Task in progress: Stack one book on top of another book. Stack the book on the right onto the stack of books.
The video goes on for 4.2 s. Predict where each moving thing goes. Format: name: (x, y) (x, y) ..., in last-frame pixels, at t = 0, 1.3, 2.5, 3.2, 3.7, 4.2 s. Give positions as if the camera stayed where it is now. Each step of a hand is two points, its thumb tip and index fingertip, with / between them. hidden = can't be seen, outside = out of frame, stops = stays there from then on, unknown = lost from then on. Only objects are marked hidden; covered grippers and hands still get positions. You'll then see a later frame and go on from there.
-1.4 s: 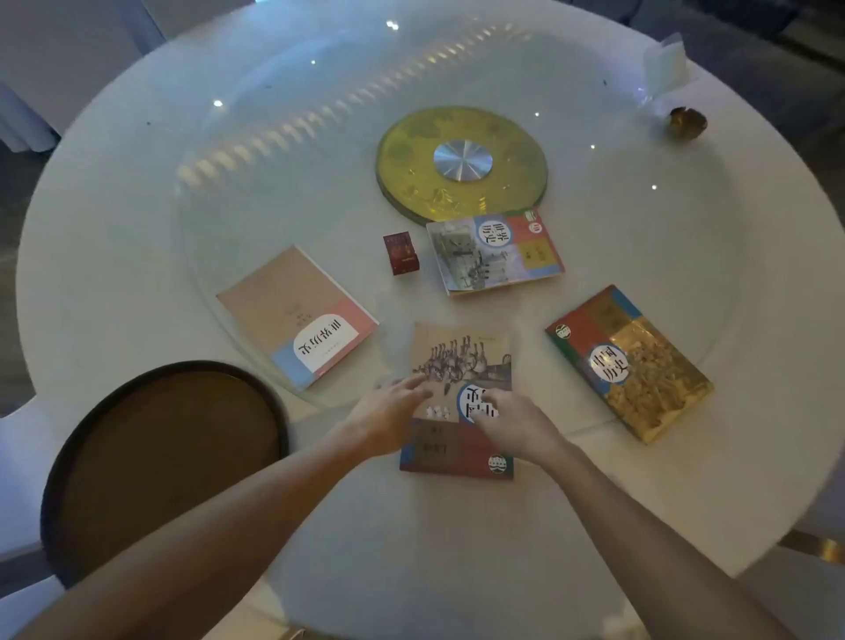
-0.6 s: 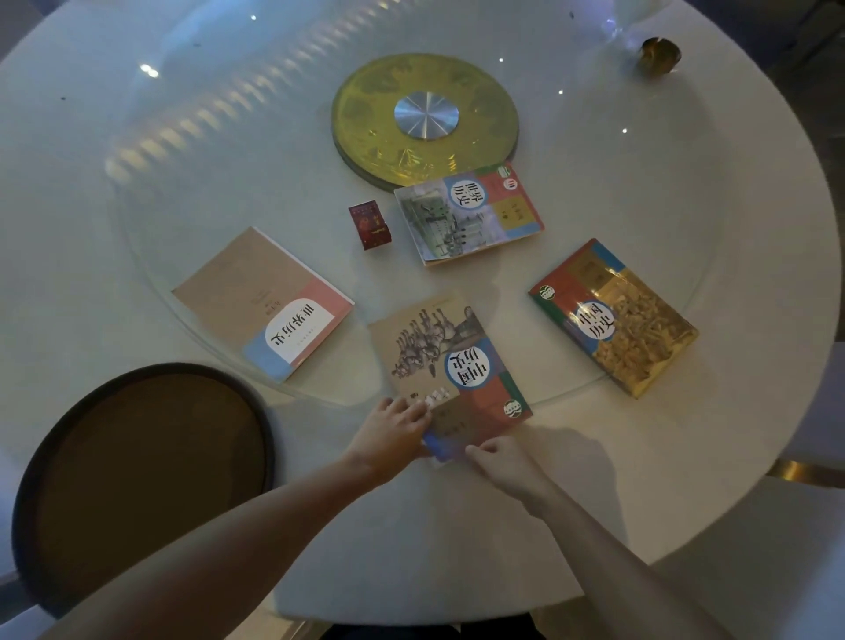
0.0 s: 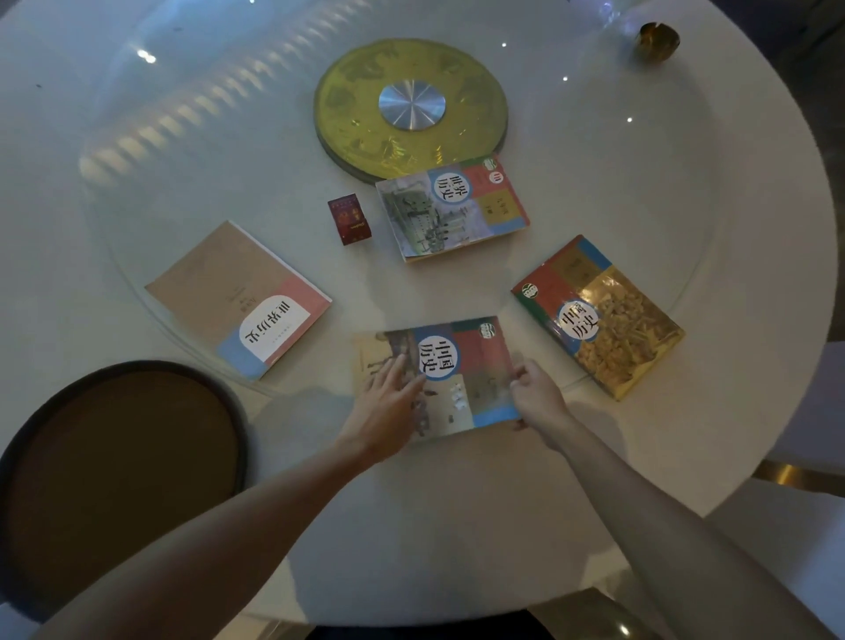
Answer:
Chinese history textbook with beige illustrated cover: (437, 379) (420, 387) (405, 378) (405, 378) hidden hidden
Chinese history textbook with golden illustrated cover: (598, 315) (603, 307) (595, 352) (481, 344) (448, 371) (446, 398)
left hand: (411, 414)/(421, 377) (521, 351)/(500, 333) (569, 357)/(557, 356) (439, 358)/(429, 359) (405, 388)/(398, 385) (419, 315)/(403, 308)
right hand: (520, 386)/(506, 381) (569, 324)/(568, 311) (648, 381)/(636, 359) (534, 359)/(523, 353) (503, 388)/(505, 387) (502, 342)/(508, 346)

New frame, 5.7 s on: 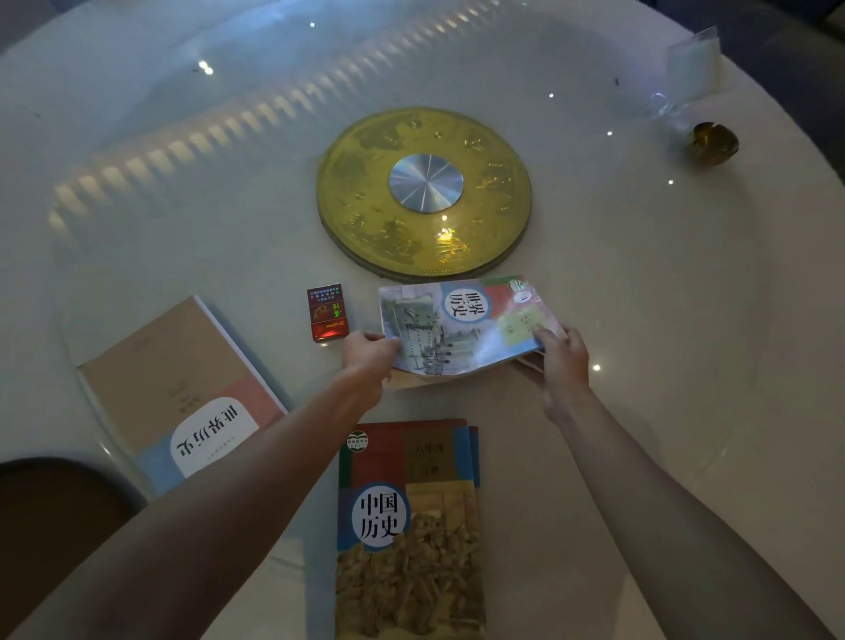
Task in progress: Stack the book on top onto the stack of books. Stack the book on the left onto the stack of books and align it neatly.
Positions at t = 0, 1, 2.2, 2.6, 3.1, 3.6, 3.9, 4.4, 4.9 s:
world history textbook with blue-green illustrated cover: (467, 327) (423, 507) (409, 537) stops
tan world history book with pink and blue band: (184, 396) (184, 396) (184, 396) (179, 399) (203, 408) (209, 427) (259, 429) (360, 505) (417, 498)
left hand: (397, 342)/(390, 344) (347, 504)/(348, 495) (263, 481)/(249, 466) (164, 452)/(133, 434) (162, 462)/(153, 469) (186, 495)/(184, 476) (219, 492)/(207, 493) (323, 475)/(322, 437) (370, 489)/(374, 489)
right hand: (532, 333)/(533, 323) (478, 493)/(469, 461) (372, 448)/(400, 410) (235, 419)/(266, 383) (250, 440)/(277, 417) (258, 441)/(269, 413) (321, 452)/(322, 419) (412, 449)/(393, 426) (501, 453)/(497, 448)

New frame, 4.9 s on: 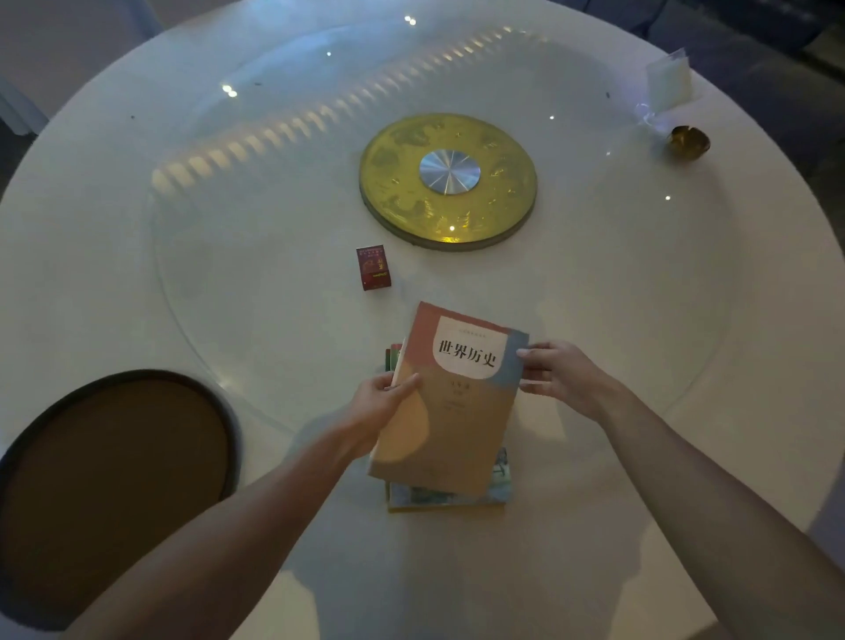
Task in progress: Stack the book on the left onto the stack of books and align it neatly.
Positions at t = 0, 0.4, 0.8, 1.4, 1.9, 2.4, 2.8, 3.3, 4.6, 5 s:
tan world history book with pink and blue band: (450, 397) (453, 428) (446, 429) (446, 429) (445, 428) (448, 425) (444, 423) (446, 423) (452, 385) (445, 379)
left hand: (417, 377)/(418, 385) (404, 416)/(398, 411) (400, 415)/(404, 415) (398, 411)/(396, 413) (407, 384)/(392, 377) (451, 352)/(449, 351) (448, 352)/(456, 352) (452, 351)/(458, 347) (404, 386)/(405, 399) (392, 304)/(372, 298)
right hand: (517, 354)/(513, 355) (500, 380)/(487, 371) (486, 407)/(480, 407) (486, 411)/(485, 408) (507, 430)/(509, 425) (440, 533)/(444, 512) (437, 502)/(438, 493) (446, 496)/(452, 490) (497, 396)/(507, 413) (472, 304)/(477, 299)

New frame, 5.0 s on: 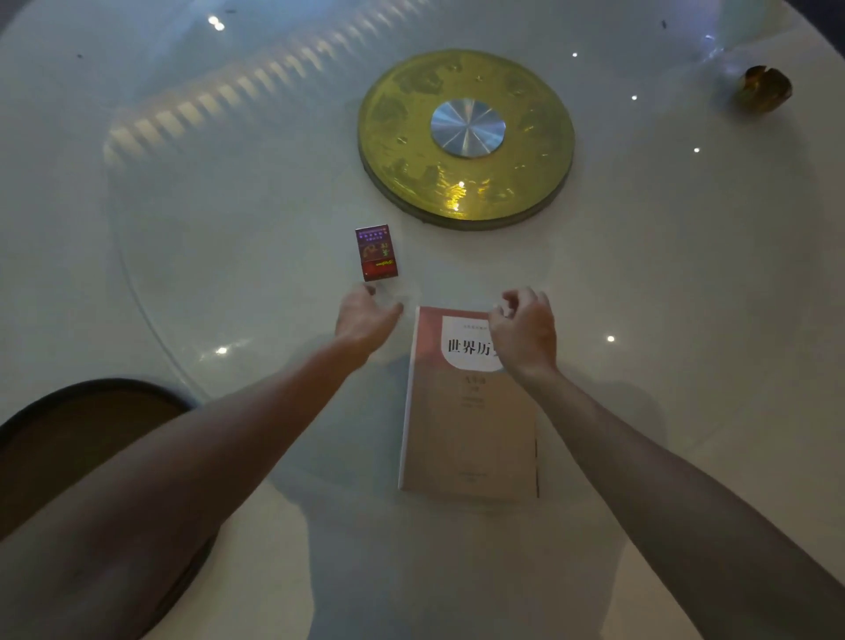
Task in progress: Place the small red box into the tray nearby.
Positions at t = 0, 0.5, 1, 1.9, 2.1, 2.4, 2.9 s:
small red box: (376, 252) (380, 253) (371, 270) (151, 441) (104, 493) (100, 528) (102, 531)
left hand: (400, 303)/(376, 293) (370, 251)/(363, 223) (359, 261)/(347, 252) (132, 476)/(135, 475) (86, 529)/(97, 525) (87, 557)/(95, 558) (87, 546)/(74, 549)
right hand: (498, 307)/(503, 298) (412, 279)/(419, 264) (391, 275)/(399, 268) (139, 433)/(141, 404) (84, 486)/(87, 459) (84, 516)/(87, 481) (96, 525)/(107, 485)

